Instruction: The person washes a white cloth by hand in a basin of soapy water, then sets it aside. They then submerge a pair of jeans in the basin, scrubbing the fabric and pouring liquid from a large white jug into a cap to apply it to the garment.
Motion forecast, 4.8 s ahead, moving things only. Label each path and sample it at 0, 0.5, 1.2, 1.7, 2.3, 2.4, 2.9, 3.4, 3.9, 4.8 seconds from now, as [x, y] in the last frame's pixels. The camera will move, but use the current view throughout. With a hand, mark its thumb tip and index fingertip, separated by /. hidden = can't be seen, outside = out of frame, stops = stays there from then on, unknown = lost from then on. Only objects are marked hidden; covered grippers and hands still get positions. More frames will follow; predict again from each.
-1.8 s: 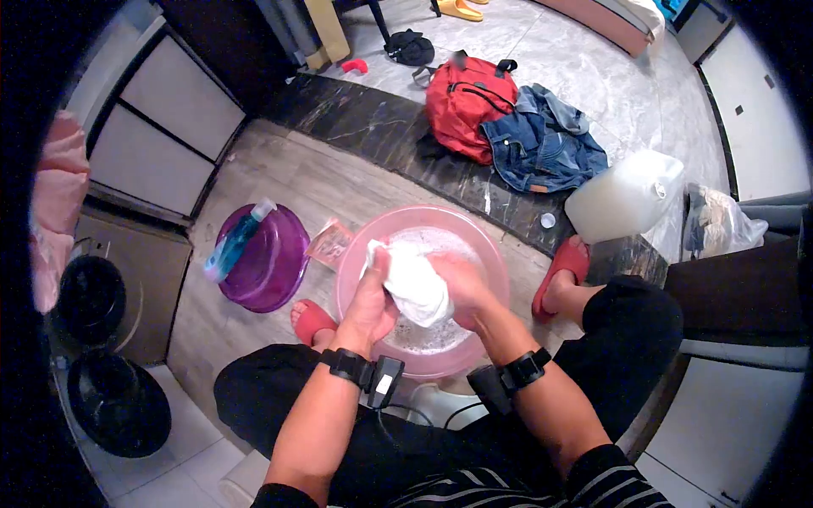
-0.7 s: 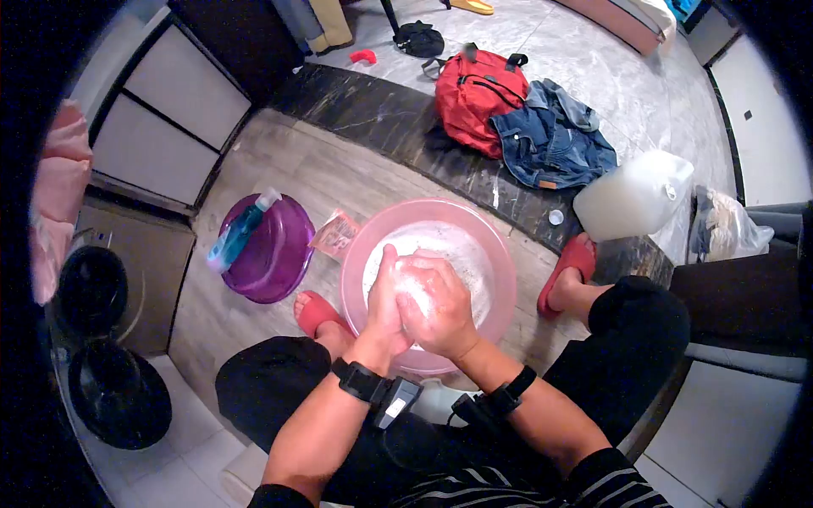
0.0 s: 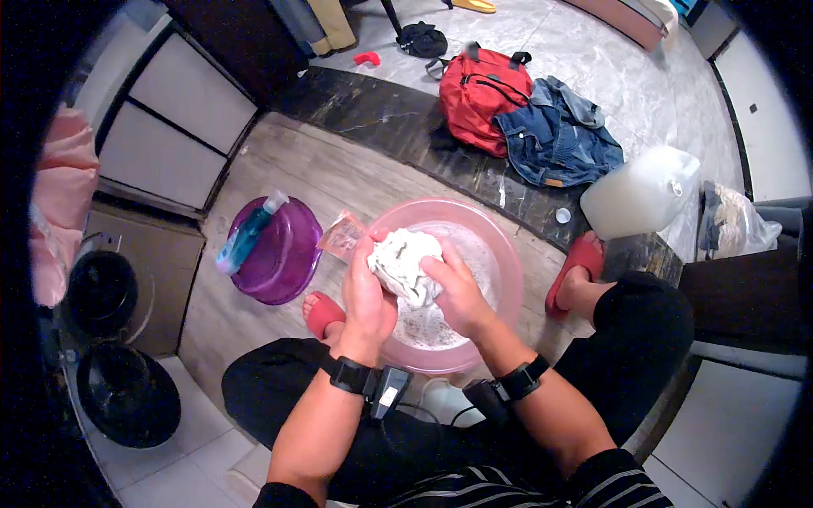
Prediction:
white cloth: [405, 264] [415, 268] [436, 254] [439, 255] [398, 266] [403, 273] [423, 280] [429, 256] [416, 265] [404, 239]
left hand: [366, 237]/[387, 231] [367, 241]/[390, 226] [378, 233]/[386, 219] [408, 269]/[407, 231] [357, 235]/[411, 231] [375, 243]/[419, 245] [399, 253]/[425, 252] [417, 253]/[421, 248] [367, 255]/[397, 227] [346, 232]/[366, 216]
right hand: [423, 259]/[419, 236] [449, 259]/[425, 236] [480, 224]/[456, 218] [490, 214]/[455, 213] [400, 297]/[395, 274] [399, 297]/[395, 280] [444, 233]/[419, 251] [482, 218]/[447, 223] [481, 214]/[443, 214] [435, 242]/[438, 224]

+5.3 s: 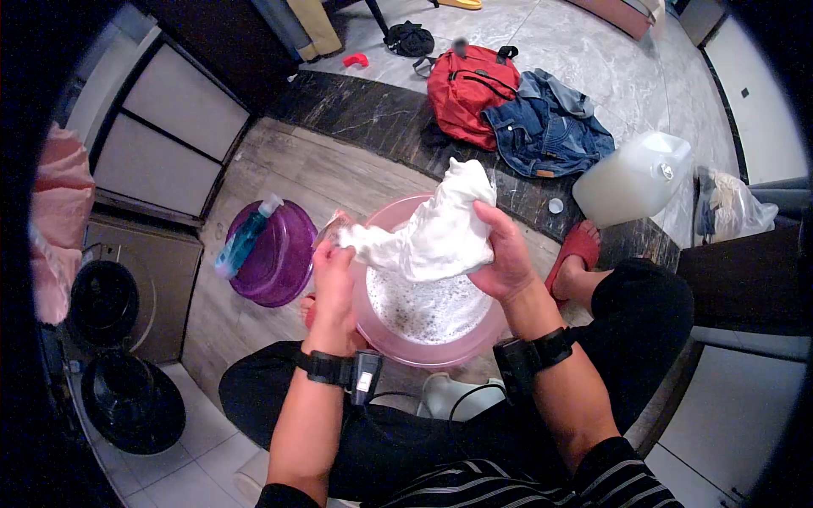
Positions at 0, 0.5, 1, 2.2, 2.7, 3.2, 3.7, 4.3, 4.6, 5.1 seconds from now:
white cloth: [434, 236] [408, 252] [394, 245] [389, 244] [386, 250] [435, 268] [396, 274] [433, 275] [425, 251] [103, 307]
left hand: [344, 238]/[342, 231] [394, 246]/[411, 235] [353, 248]/[379, 219] [363, 234]/[389, 222] [355, 236]/[389, 220] [407, 255]/[435, 259] [378, 245]/[411, 251] [406, 247]/[427, 256] [409, 245]/[421, 232] [96, 334]/[99, 310]
right hand: [475, 203]/[446, 193] [413, 246]/[404, 243] [458, 222]/[415, 241] [415, 253]/[400, 237] [450, 214]/[434, 213] [467, 207]/[453, 204] [394, 307]/[397, 300] [458, 226]/[439, 235] [471, 204]/[435, 203] [480, 192]/[430, 196]

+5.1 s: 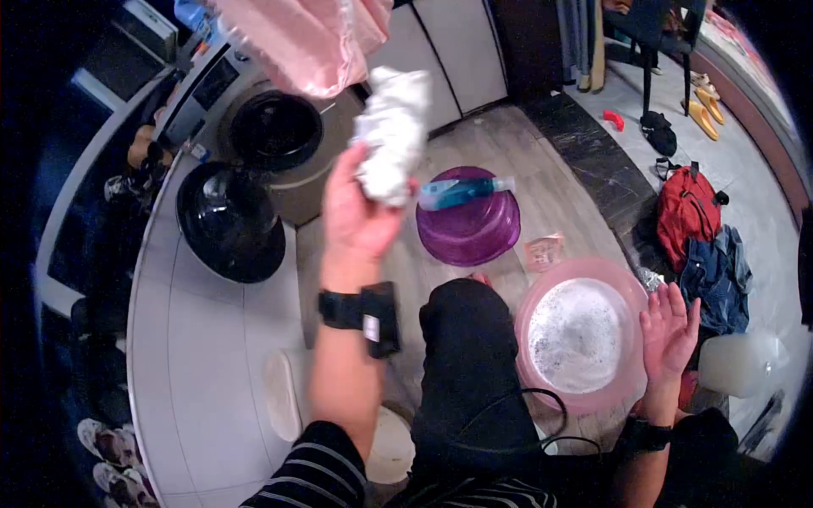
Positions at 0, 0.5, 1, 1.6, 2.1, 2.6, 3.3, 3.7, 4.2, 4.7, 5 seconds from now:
white cloth: [393, 133] [363, 326] [300, 248] hidden hidden hidden hidden hidden hidden hidden hidden
blue jeans: [716, 282] [716, 282] [716, 282] [716, 282] [716, 282] [716, 282] [716, 282] [721, 279] [736, 270] [754, 220] [706, 235]
left hand: [358, 144]/[379, 131] [348, 324]/[359, 321] [290, 263]/[296, 254] [321, 177]/[335, 160] [661, 241]/[663, 239] [639, 225]/[624, 226] [622, 230]/[628, 226] [623, 232]/[604, 235] [624, 234]/[612, 236] [601, 226]/[596, 211] [582, 205]/[556, 186]
right hand: [697, 302]/[675, 284] [686, 307]/[667, 301] [679, 317]/[663, 316] [670, 319]/[658, 320] [650, 323]/[642, 326] [702, 316]/[696, 324] [741, 311]/[735, 313] [736, 317]/[733, 315] [781, 230]/[778, 233] unknown

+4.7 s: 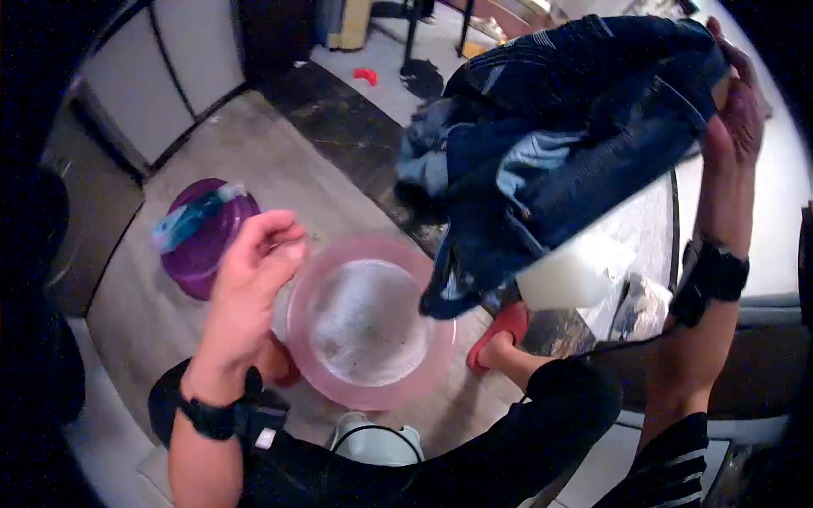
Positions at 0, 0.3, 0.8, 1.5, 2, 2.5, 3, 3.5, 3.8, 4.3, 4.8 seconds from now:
blue jeans: [559, 152] [482, 194] [390, 272] [378, 301] [361, 297] [395, 299] [354, 308] [373, 314] [385, 313] [404, 304] [387, 301]
left hand: [297, 246]/[295, 220] [258, 230]/[241, 202] [210, 234]/[220, 233] [322, 267]/[342, 269] [309, 268]/[311, 232] [331, 336]/[349, 315] [317, 284]/[323, 266] [350, 297]/[351, 262] [363, 322]/[333, 261] [345, 326]/[341, 294] [317, 291]/[333, 280]

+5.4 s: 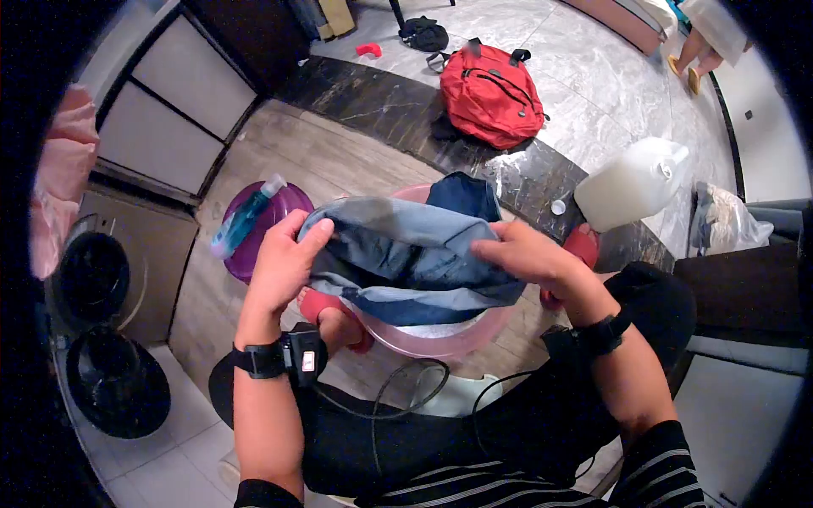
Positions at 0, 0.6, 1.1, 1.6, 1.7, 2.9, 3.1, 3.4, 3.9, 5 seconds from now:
blue jeans: [409, 258] [423, 254] [439, 288] [440, 292] [438, 289] [425, 249] [426, 254] [434, 274] [434, 257] [455, 264]
left hand: [329, 224]/[325, 234] [389, 241]/[375, 236] [426, 276]/[406, 274] [421, 270]/[400, 272] [414, 263]/[399, 268] [375, 200]/[381, 190] [364, 206]/[374, 198] [375, 226]/[390, 224] [408, 208]/[415, 208] [405, 211]/[428, 221]
right hand: [472, 247]/[470, 246] [425, 194]/[440, 196] [440, 257]/[443, 243] [444, 252]/[447, 248] [444, 243]/[446, 240] [450, 196]/[447, 191] [455, 231]/[446, 205] [468, 232]/[465, 244] [455, 194]/[445, 210] [414, 225]/[423, 249]

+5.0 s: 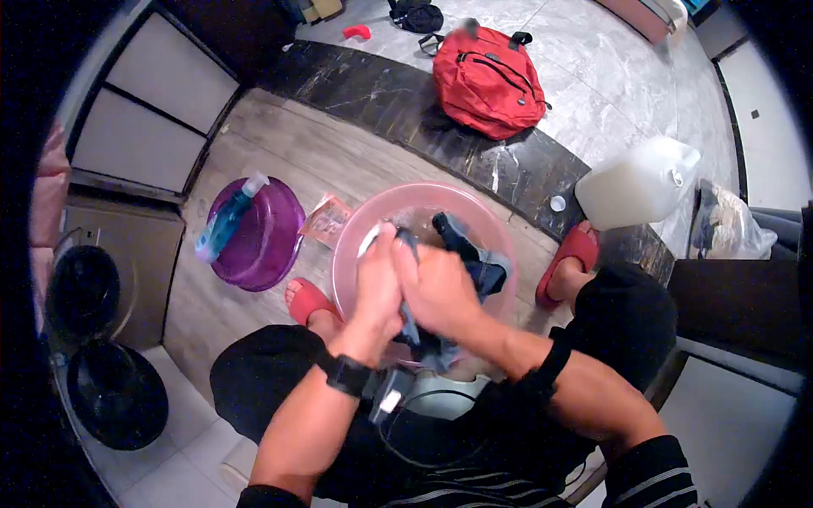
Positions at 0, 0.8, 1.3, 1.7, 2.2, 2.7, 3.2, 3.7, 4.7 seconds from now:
blue jeans: [445, 287] [443, 298] [424, 279] [429, 282] [437, 289] [445, 296] [444, 291] [447, 279] [427, 244]
left hand: [388, 228]/[415, 237] [407, 241]/[435, 244] [341, 219]/[391, 218] [350, 218]/[397, 216] [407, 260]/[422, 249] [416, 269]/[432, 262] [403, 252]/[441, 256] [394, 254]/[431, 256] [373, 242]/[405, 244]
right hand: [398, 247]/[410, 267] [410, 235]/[427, 257] [472, 202]/[436, 231] [476, 198]/[437, 224] [475, 199]/[437, 228] [466, 209]/[436, 233] [462, 220]/[453, 242] [519, 189]/[517, 198] [548, 201]/[559, 193]

